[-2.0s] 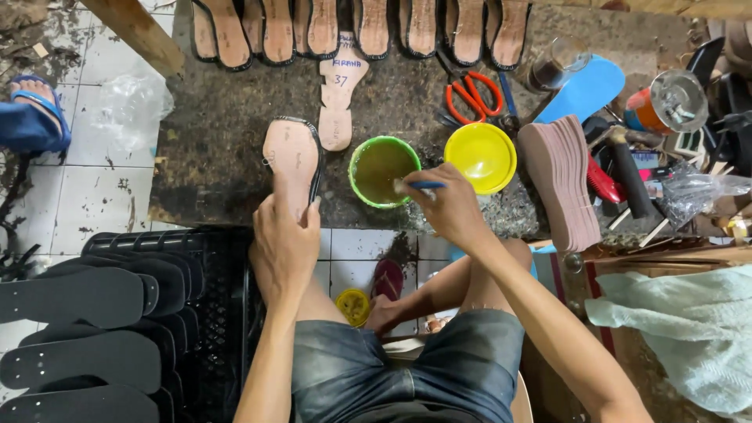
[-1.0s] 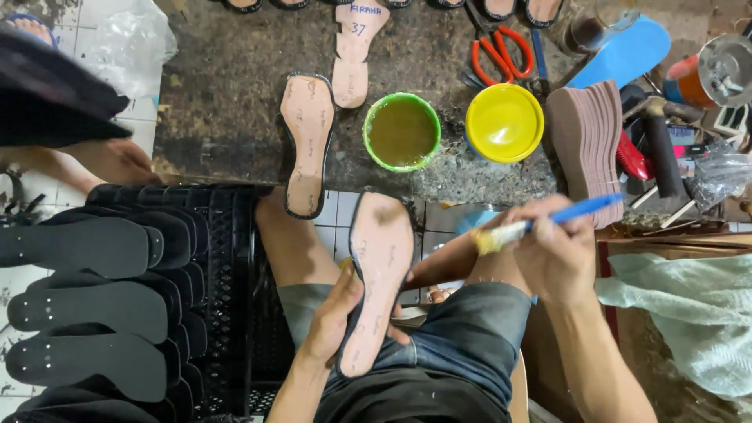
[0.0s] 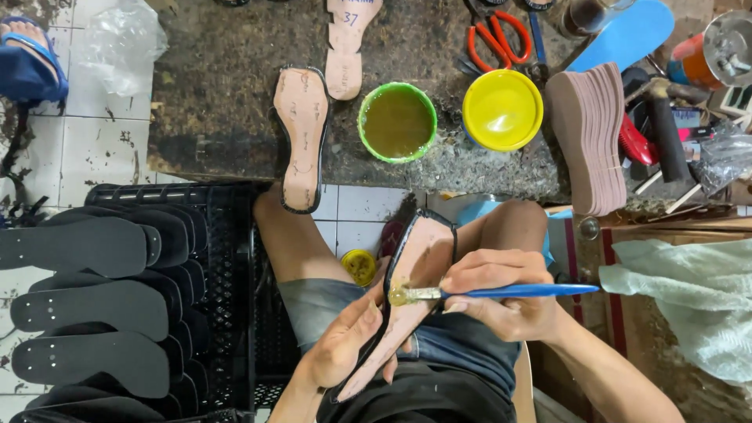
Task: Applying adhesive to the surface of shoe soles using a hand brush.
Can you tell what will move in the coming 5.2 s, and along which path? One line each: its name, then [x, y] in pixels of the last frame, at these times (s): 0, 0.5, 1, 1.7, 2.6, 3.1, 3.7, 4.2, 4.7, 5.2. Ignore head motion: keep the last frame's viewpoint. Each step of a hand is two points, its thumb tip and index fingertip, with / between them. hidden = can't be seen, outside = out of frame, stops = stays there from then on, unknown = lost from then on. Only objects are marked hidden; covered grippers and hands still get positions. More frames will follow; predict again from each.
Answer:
blue-handled glue brush: [493, 293] [521, 264] [479, 315] [432, 360] [431, 342] [448, 369] [466, 368] [423, 373] [523, 266] [474, 259]
tan sole with black edging: [402, 303] [391, 301] [374, 288] [369, 263] [369, 243] [361, 230] [371, 224] [359, 223] [398, 260] [389, 174]
left hand: [375, 311]/[396, 267] [360, 308]/[408, 283] [339, 297]/[404, 289] [346, 272]/[368, 230] [339, 242]/[364, 196] [332, 235]/[355, 191] [345, 234]/[361, 182] [334, 224]/[355, 182] [368, 270]/[386, 231] [400, 211]/[384, 155]
right hand: [448, 306]/[451, 288] [480, 272]/[480, 259] [468, 317]/[456, 303] [419, 347]/[405, 325] [418, 340]/[412, 330] [442, 349]/[423, 336] [425, 354]/[412, 343] [430, 381]/[414, 359] [476, 251]/[477, 236] [425, 310]/[462, 232]

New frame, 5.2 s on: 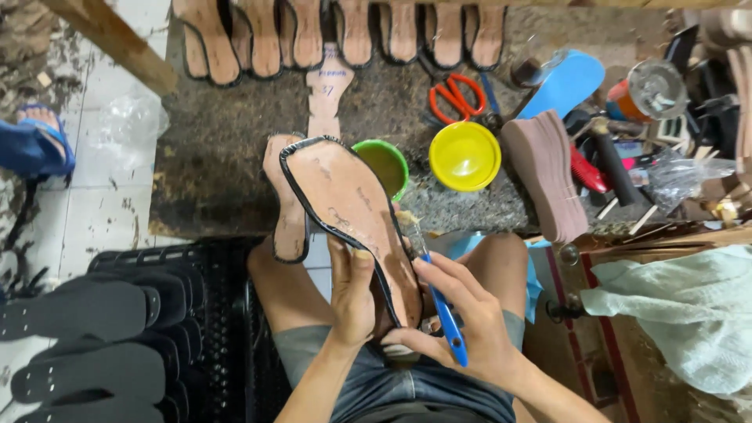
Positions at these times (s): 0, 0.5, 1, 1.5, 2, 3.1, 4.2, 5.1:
blue-handled glue brush: [435, 289] outside outside [444, 196] [412, 192] [479, 267] [445, 332] [448, 361]
tan sole with black edging: [356, 223] outside outside hidden hidden hidden hidden hidden
tan sole with black edging: [287, 200] [287, 200] [287, 200] [287, 200] [280, 231] [391, 322] [385, 321] [364, 319]
left hand: [367, 253]/[351, 208] [424, 231]/[430, 194] [416, 238]/[417, 211] [318, 206]/[301, 184] [319, 245]/[269, 220] [369, 332]/[392, 300] [355, 339]/[375, 307] [333, 329]/[350, 292]
right hand: [397, 339]/[421, 267] [541, 21]/outside outside [422, 194]/[421, 180] [400, 187]/[400, 181] [457, 266]/[454, 258] [419, 346]/[413, 333] [412, 353]/[415, 336]

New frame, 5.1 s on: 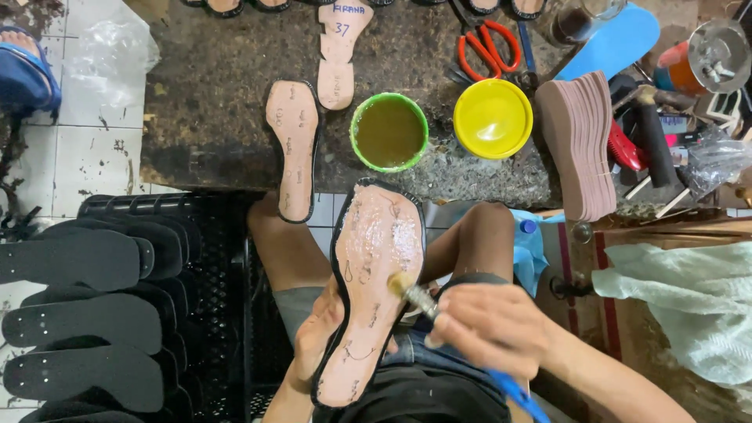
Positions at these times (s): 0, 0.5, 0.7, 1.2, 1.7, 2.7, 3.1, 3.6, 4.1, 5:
blue-handled glue brush: [470, 350] [453, 338] [472, 330] [408, 361] [455, 327] [462, 336] [456, 359] [499, 267] [456, 351] outside
tan sole with black edging: [371, 291] [373, 276] [372, 268] [365, 242] [378, 246] [373, 237] [372, 234] [399, 249] [368, 221] outside
left hand: [339, 301]/[359, 261] [349, 284]/[365, 246] [345, 277]/[357, 232] [343, 250]/[357, 209] [349, 245]/[371, 199] [349, 243]/[361, 197] [346, 237]/[358, 192] [370, 247]/[389, 203] [348, 223]/[365, 187] [361, 204]/[360, 169]
right hand: [428, 337]/[434, 320] [424, 321]/[419, 301] [430, 329]/[423, 316] [397, 355]/[393, 348] [433, 329]/[432, 315] [429, 331]/[410, 320] [443, 356]/[412, 322] [451, 266]/[447, 254] [421, 330]/[411, 316] outside

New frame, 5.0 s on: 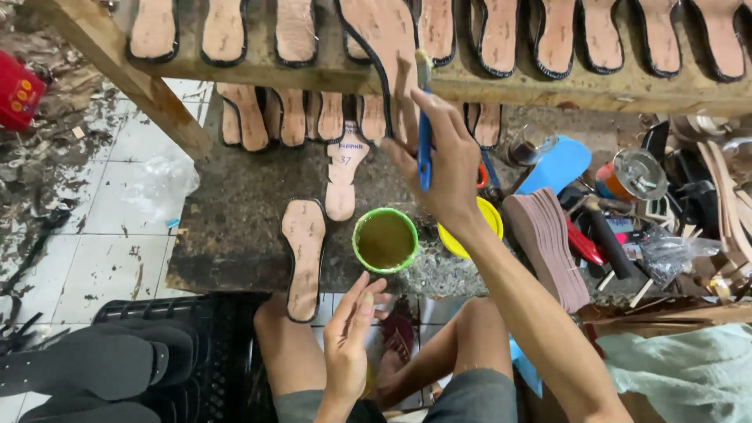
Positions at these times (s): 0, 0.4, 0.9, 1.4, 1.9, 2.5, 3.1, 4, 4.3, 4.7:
blue-handled glue brush: [424, 122] [376, 29] [418, 252] [429, 257] [441, 279] [464, 360] [457, 368] outside outside [409, 252]
tan sole with black edging: [388, 53] [361, 3] hidden hidden hidden hidden hidden hidden hidden hidden
tan sole with black edging: [303, 257] [303, 257] [303, 257] [320, 319] [359, 370] [394, 406] [395, 408] [353, 340] [349, 331] [337, 348]
left hand: [368, 304]/[367, 275] [361, 303]/[368, 284] [325, 270]/[302, 249] [353, 335]/[339, 314] [348, 370]/[360, 344] [374, 418]/[387, 371] [374, 415]/[397, 385] [339, 347]/[358, 313] [332, 336]/[348, 303] [318, 345]/[324, 317]
right hand: [380, 143]/[413, 95] [341, 32]/outside [398, 247]/[393, 236] [407, 261]/[408, 255] [435, 272]/[435, 291] [432, 358]/[432, 348] [428, 378]/[427, 369] outside/[388, 422] outside/[383, 411] [396, 252]/[396, 248]

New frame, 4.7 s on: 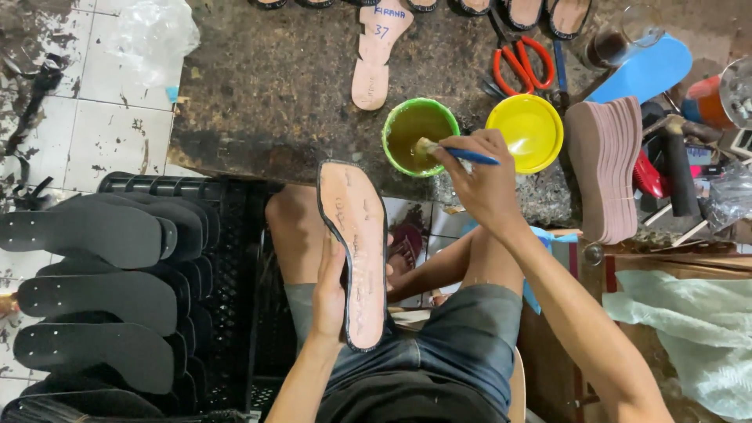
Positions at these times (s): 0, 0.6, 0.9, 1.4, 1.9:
blue-handled glue brush: [458, 153] [516, 219] [508, 258] [503, 278] [436, 367]
tan sole with black edging: [357, 253] [371, 282] [380, 302] [395, 281] [382, 262]
left hand: [337, 247]/[345, 218] [350, 277]/[373, 252] [356, 299]/[382, 264] [370, 279]/[392, 241] [358, 249]/[376, 213]
right hand: [441, 151]/[442, 147] [495, 223]/[488, 220] [469, 261]/[465, 251] [458, 292]/[456, 284] [413, 334]/[413, 352]

